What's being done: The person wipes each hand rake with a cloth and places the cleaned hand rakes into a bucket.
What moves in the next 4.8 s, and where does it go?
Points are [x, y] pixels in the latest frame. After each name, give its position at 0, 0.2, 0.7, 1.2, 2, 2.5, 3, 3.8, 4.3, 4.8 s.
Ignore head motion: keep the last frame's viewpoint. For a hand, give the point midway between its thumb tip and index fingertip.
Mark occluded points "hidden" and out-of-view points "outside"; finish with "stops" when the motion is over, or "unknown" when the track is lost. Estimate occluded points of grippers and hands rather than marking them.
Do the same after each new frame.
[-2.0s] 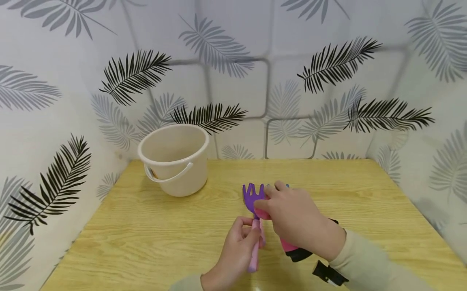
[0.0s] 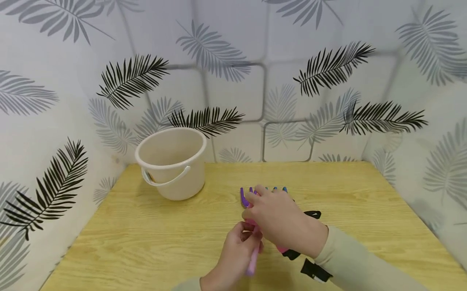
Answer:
purple hand rake with pink handle: [258, 231] [259, 229] [255, 220] [252, 218] [253, 221] [251, 222] [256, 228] [258, 229] [259, 236] [258, 229]
pink cloth with black trim: [284, 250] [288, 250] [281, 231] [273, 238] [280, 227] [276, 246] [280, 225] [273, 230] [283, 254] [284, 256]
left hand: [261, 223] [260, 222] [257, 216] [254, 213] [255, 217] [254, 218] [259, 224] stops
right hand: [256, 213] [260, 213] [263, 195] [261, 198] [267, 193] [260, 205] [261, 192] [254, 194] [256, 210] [262, 218]

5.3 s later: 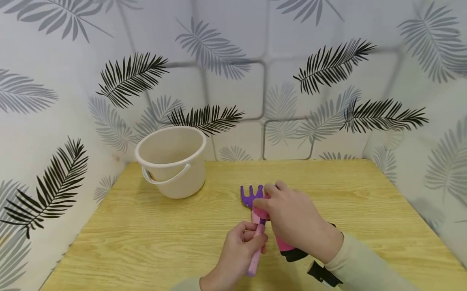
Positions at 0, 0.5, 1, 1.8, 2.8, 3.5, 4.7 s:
purple hand rake with pink handle: [261, 226] [255, 226] [252, 221] [254, 225] [259, 228] [256, 227] [172, 143]
pink cloth with black trim: [285, 245] [283, 252] [278, 243] [287, 234] [276, 242] [281, 249] [300, 242]
left hand: [264, 225] [259, 222] [255, 217] [256, 222] [261, 224] [259, 224] [182, 141]
right hand: [265, 204] [263, 210] [263, 201] [265, 198] [257, 202] [262, 209] [277, 205]

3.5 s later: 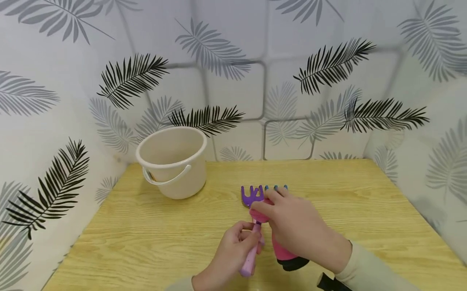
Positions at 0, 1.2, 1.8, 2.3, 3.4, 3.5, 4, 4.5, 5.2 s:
purple hand rake with pink handle: [257, 227] [173, 143] [177, 152] [167, 161] stops
purple hand rake with pink handle: [250, 202] [250, 202] [250, 202] [250, 202] [250, 202] [250, 202] [260, 215] [254, 209] [248, 219]
pink cloth with black trim: [282, 249] [300, 242] [309, 247] [310, 248] [306, 245] [305, 246] [308, 250] [310, 252] [297, 240]
left hand: [260, 224] [182, 142] [186, 152] [178, 160] [238, 191] [247, 211] [259, 223] [253, 216] [249, 222]
right hand: [262, 209] [278, 205] [283, 209] [284, 209] [281, 207] [281, 208] [283, 211] [285, 213] [275, 203]

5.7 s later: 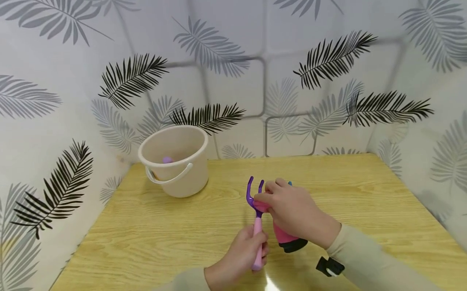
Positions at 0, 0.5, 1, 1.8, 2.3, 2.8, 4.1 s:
purple hand rake with pink handle: [258, 221] [260, 226] [260, 227] [263, 229] [263, 233] [260, 232] [263, 235]
pink cloth with black trim: [283, 234] [298, 240] [294, 242] [283, 237] [285, 241] [290, 244] [284, 250]
left hand: [266, 228] [266, 232] [267, 235] [269, 237] [271, 241] [267, 239] [269, 244]
right hand: [262, 200] [274, 206] [273, 209] [263, 205] [263, 206] [268, 209] [266, 214]

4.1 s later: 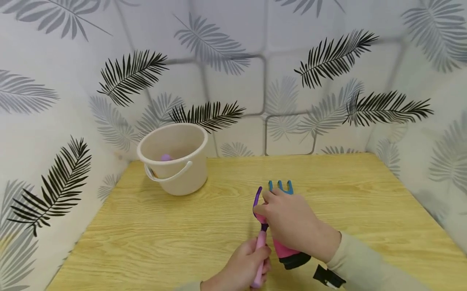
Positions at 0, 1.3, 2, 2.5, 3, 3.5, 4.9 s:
pink cloth with black trim: [284, 249] [298, 250] [299, 252] [303, 246] [293, 253] [293, 252] [296, 249]
right hand: [266, 212] [280, 210] [275, 213] [280, 211] [272, 215] [269, 217] [274, 214]

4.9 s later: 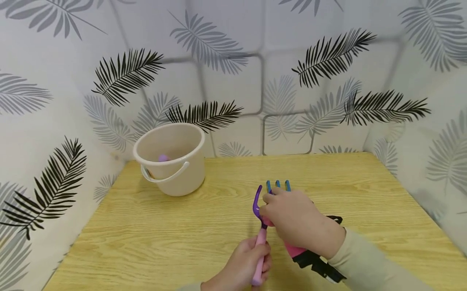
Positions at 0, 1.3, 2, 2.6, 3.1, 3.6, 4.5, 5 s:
purple hand rake with pink handle: [263, 231] [263, 232] [262, 235] [266, 239] [269, 239] [263, 237] stops
pink cloth with black trim: [294, 250] [300, 248] [295, 259] [299, 255] [291, 248] [291, 249] [289, 250] [295, 253]

